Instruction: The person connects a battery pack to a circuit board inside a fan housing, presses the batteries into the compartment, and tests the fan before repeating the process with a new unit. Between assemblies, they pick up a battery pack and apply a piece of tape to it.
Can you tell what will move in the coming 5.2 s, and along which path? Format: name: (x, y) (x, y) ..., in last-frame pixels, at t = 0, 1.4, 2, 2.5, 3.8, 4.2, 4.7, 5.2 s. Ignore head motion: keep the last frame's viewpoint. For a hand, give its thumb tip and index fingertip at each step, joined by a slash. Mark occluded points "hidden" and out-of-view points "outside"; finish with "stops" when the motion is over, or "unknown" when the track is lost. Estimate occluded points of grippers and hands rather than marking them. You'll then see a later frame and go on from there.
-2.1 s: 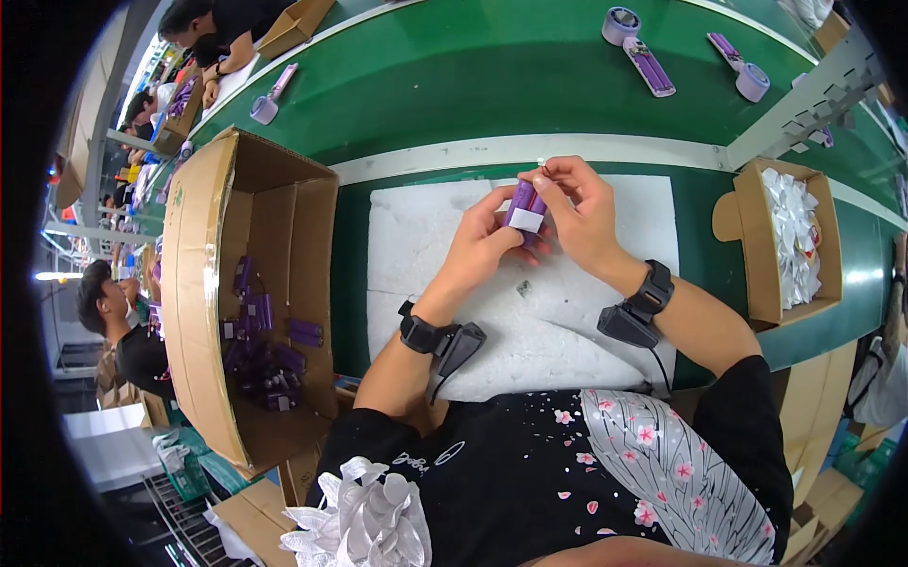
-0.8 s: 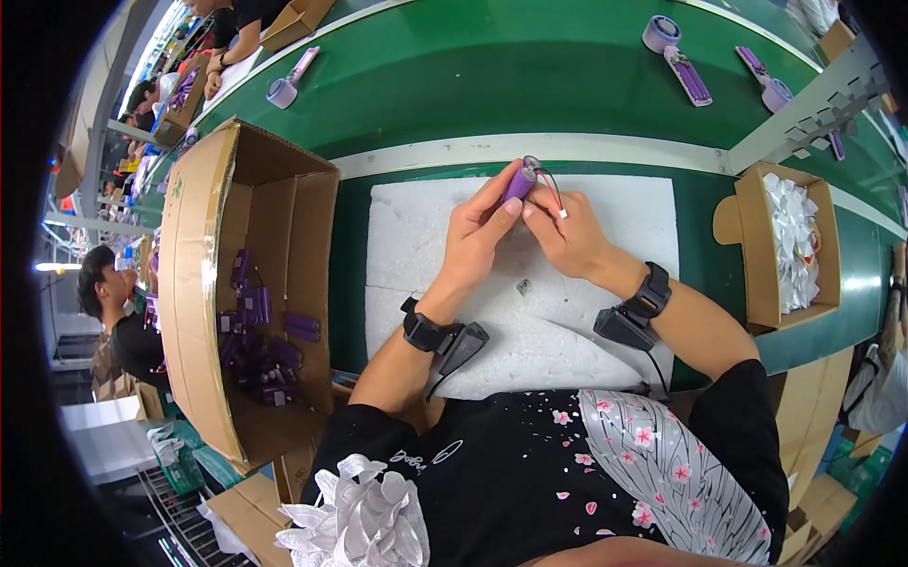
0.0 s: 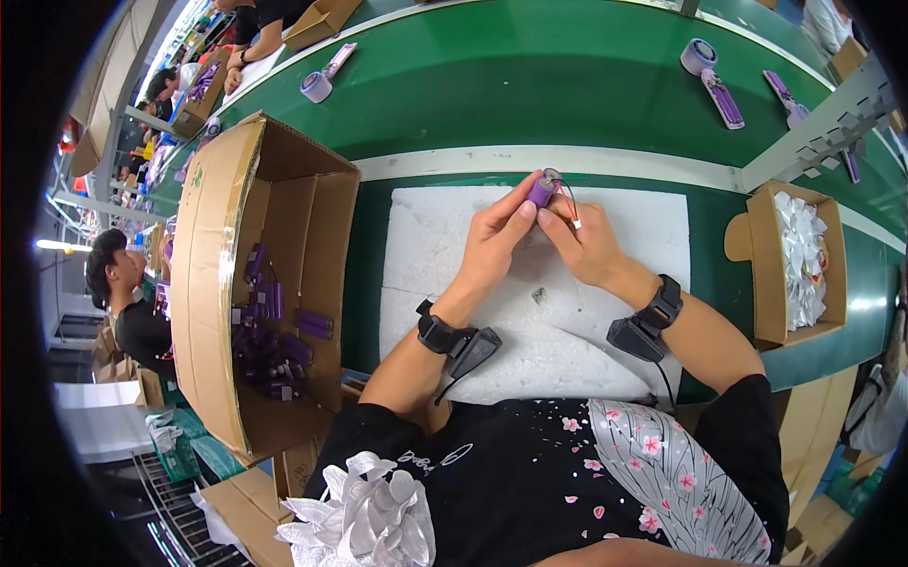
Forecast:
purple battery pack: (543, 193) (503, 194) (507, 189) (599, 288) (629, 303) (620, 281) (621, 286) (634, 285)
lilac handheld fan: (328, 74) (328, 74) (328, 74) (328, 74) (580, 264) (584, 275) (569, 252) (541, 250)
left hand: (531, 207)/(538, 174) (496, 188)/(501, 164) (481, 171)/(509, 162) (596, 260)/(601, 229) (534, 221)/(584, 184) (548, 282)/(555, 253) (565, 272)/(564, 253) (572, 275)/(566, 267)
right hand: (542, 216)/(550, 227) (540, 215)/(540, 221) (797, 206)/(796, 216) (614, 242)/(598, 239) (597, 250)/(589, 239) (590, 279)/(594, 246) (592, 273)/(584, 248) (595, 271)/(600, 254)

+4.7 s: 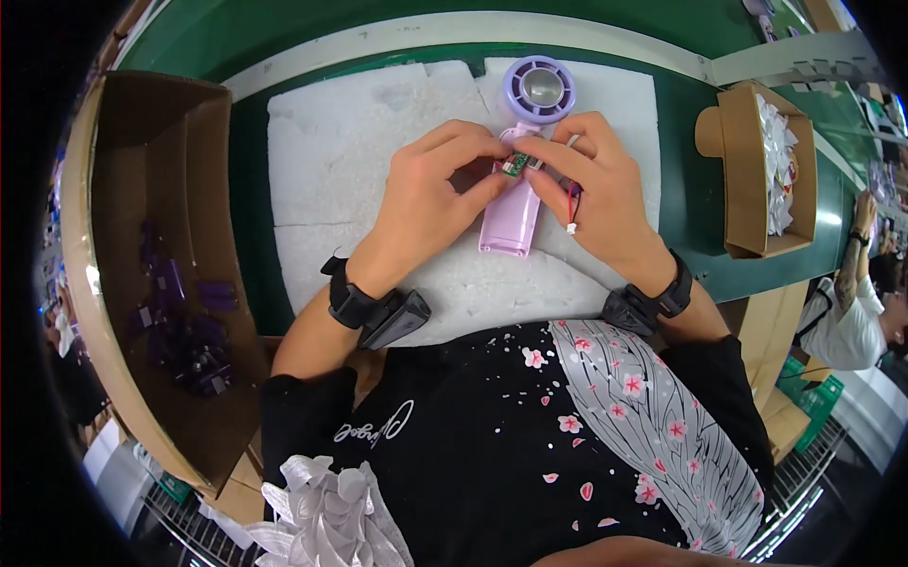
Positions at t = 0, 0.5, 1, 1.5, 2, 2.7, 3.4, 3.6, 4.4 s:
purple battery pack: (575, 189) (592, 188) (601, 189) (598, 199) (598, 199) (600, 191) (599, 212) (596, 199) (591, 181)
lilac handheld fan: (522, 156) (454, 158) (437, 171) (444, 164) (444, 165) (441, 170) (456, 168) (438, 159) (422, 162)
left hand: (501, 176)/(498, 153) (510, 180)/(501, 170) (524, 187)/(512, 176) (521, 190)/(529, 149) (524, 192)/(532, 147) (522, 179)/(542, 147) (505, 184)/(537, 155) (504, 175)/(528, 139) (535, 170)/(542, 145)
right hand: (535, 175)/(523, 145) (540, 172)/(546, 151) (550, 173)/(556, 155) (551, 183)/(551, 162) (552, 180)/(555, 160) (553, 176)/(558, 157) (576, 183)/(575, 181) (578, 166)/(577, 176) (550, 175)/(555, 164)

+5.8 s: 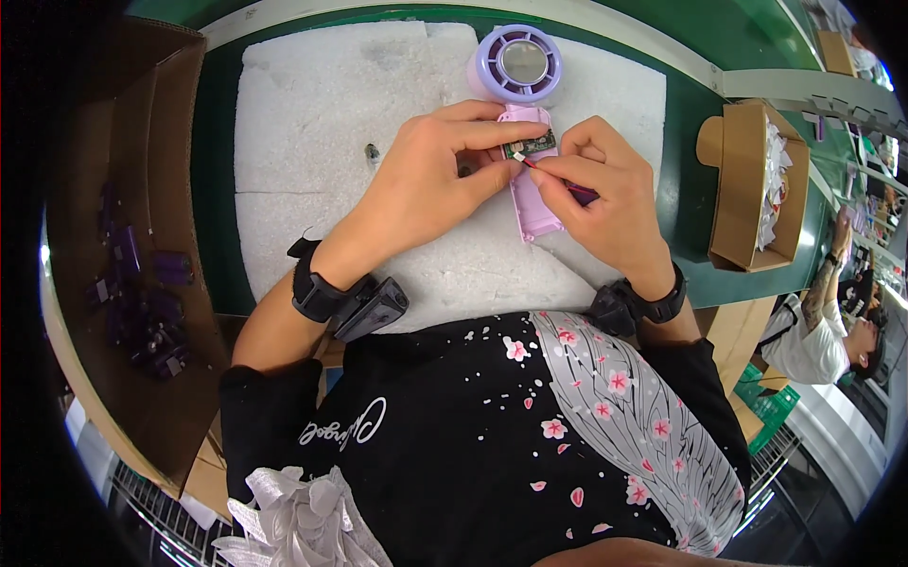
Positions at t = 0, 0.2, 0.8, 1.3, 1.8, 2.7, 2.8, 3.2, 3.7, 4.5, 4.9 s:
purple battery pack: (580, 191) (580, 193) (575, 197) (575, 197) (587, 183) (587, 183) (580, 204) (582, 187) (596, 186) (615, 162) (555, 197)
lilac handheld fan: (528, 135) (528, 135) (530, 136) (531, 135) (530, 134) (528, 135) (525, 132) (524, 128) (507, 114) stops
left hand: (506, 166)/(540, 129) (505, 168)/(541, 129) (505, 168)/(539, 129) (504, 166)/(539, 129) (506, 161)/(538, 127) (506, 159)/(540, 126) (504, 161)/(540, 127) (503, 155)/(533, 118) (496, 139)/(514, 102) (505, 143)/(520, 104) (498, 136)/(517, 103)
right hand: (541, 178)/(544, 168) (540, 179)/(543, 169) (538, 179)/(539, 168) (539, 179)/(537, 168) (545, 162)/(547, 140) (544, 175)/(551, 128) (553, 188)/(559, 144) (553, 216)/(559, 175) (613, 256)/(561, 121) (656, 203)/(571, 113) (566, 253)/(547, 140)

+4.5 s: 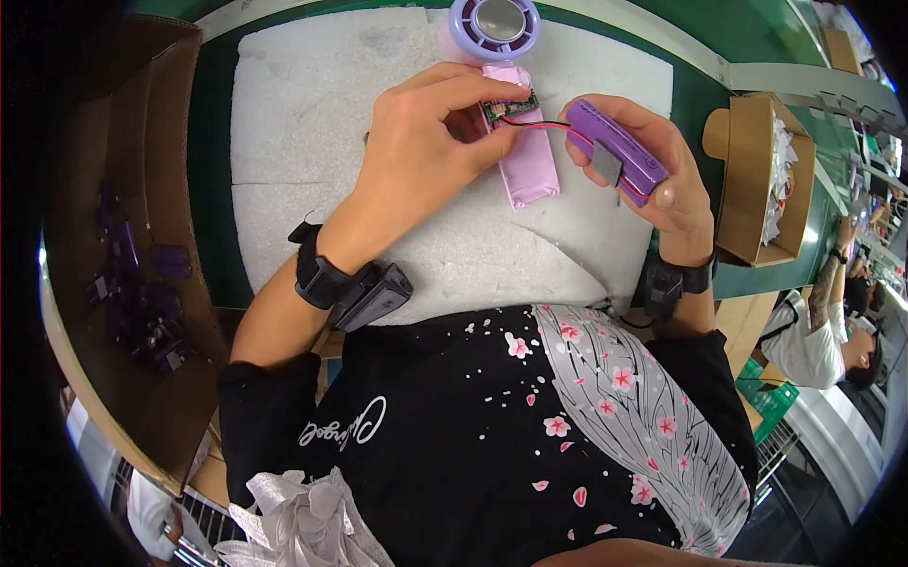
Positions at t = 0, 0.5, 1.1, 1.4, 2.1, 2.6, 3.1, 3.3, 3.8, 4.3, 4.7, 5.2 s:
purple battery pack: (617, 152) (556, 187) (535, 173) (533, 168) (530, 160) (531, 160) (521, 161) (521, 160) (521, 194) (527, 190) (534, 190) outside
lilac handheld fan: (514, 102) (509, 103) (511, 106) (511, 104) (509, 101) (515, 102) (508, 107) (509, 103) (509, 131) (520, 126) (537, 119) outside
left hand: (505, 131)/(520, 91) (498, 124)/(518, 90) (497, 117)/(515, 86) (492, 119)/(516, 87) (499, 117)/(523, 88) (508, 142)/(524, 94) (512, 147)/(521, 91) (512, 141)/(520, 87) (510, 148)/(520, 98) (524, 144)/(538, 96) (546, 138)/(566, 96) (294, 90)/(251, 59)
right hand: (659, 195)/(573, 101) (567, 243)/(548, 129) (542, 210)/(531, 138) (545, 201)/(530, 131) (551, 201)/(535, 148) (548, 199)/(543, 154) (531, 202)/(531, 139) (537, 202)/(533, 134) (517, 134)/(513, 113) (553, 137)/(542, 124) (570, 191)/(557, 129) (508, 17)/outside

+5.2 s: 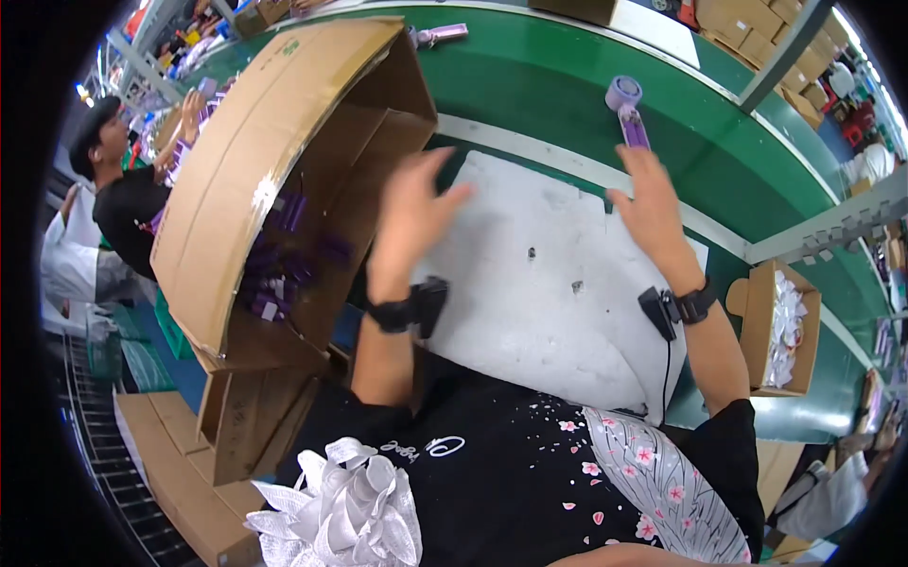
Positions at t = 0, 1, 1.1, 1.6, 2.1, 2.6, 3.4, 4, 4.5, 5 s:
purple battery pack: (634, 133) (691, 130) stops
lilac handheld fan: (629, 116) (691, 114) stops
purple battery pack: hidden (534, 167) (552, 167) (559, 184) (565, 190) (568, 196) (560, 201) (560, 196) (547, 162) (607, 227)
white tape backing paper: hidden (540, 166) (560, 169) (560, 195) hidden hidden (578, 196) (616, 196) (646, 197) hidden
left hand: (462, 192)/(441, 153) (527, 149)/(534, 131) (551, 155)/(557, 138) (560, 175)/(572, 155) (570, 185)/(582, 177) (576, 190)/(586, 186) (563, 178)/(580, 174) (574, 199)/(579, 177) (548, 170)/(554, 140) (599, 233)/(616, 209)
right hand: (606, 198)/(612, 159) (559, 183)/(560, 185) (560, 180)/(563, 181) (559, 202)/(562, 212) (565, 210)/(559, 217) (571, 214)/(560, 225) (568, 208)/(562, 228) (567, 210)/(564, 215) (661, 204)/(658, 210) (713, 249)/(711, 240)

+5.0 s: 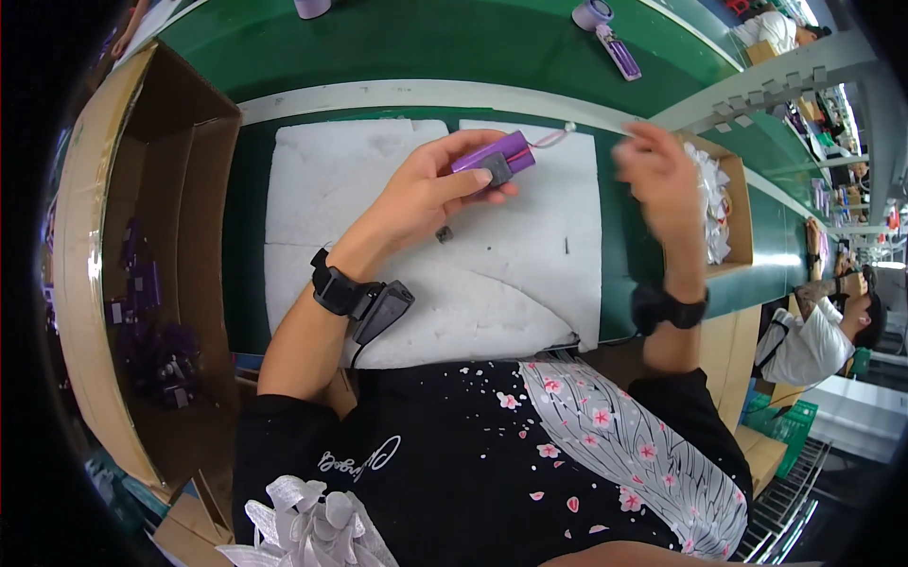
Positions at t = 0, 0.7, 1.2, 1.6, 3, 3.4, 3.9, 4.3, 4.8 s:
purple battery pack: (494, 162) (500, 173) (506, 182) (567, 203) (541, 217) (531, 245) (531, 256) stops
lilac handheld fan: (321, 4) (321, 4) (321, 4) (321, 4) (550, 203) (516, 207) (501, 208) stops
left hand: (484, 174)/(500, 136) (480, 180)/(504, 150) (495, 195)/(507, 160) (452, 124)/(464, 79) (480, 244)/(479, 198) (465, 252)/(467, 232) (466, 249)/(475, 229) (456, 251)/(473, 236) (470, 257)/(489, 246)
right hand: (631, 154)/(626, 143) (541, 171)/(537, 159) (552, 165)/(542, 167) (573, 146)/(561, 166) (511, 220)/(522, 187) (501, 250)/(517, 203) (494, 249)/(497, 234) (497, 253)/(498, 242) (503, 251)/(506, 243)

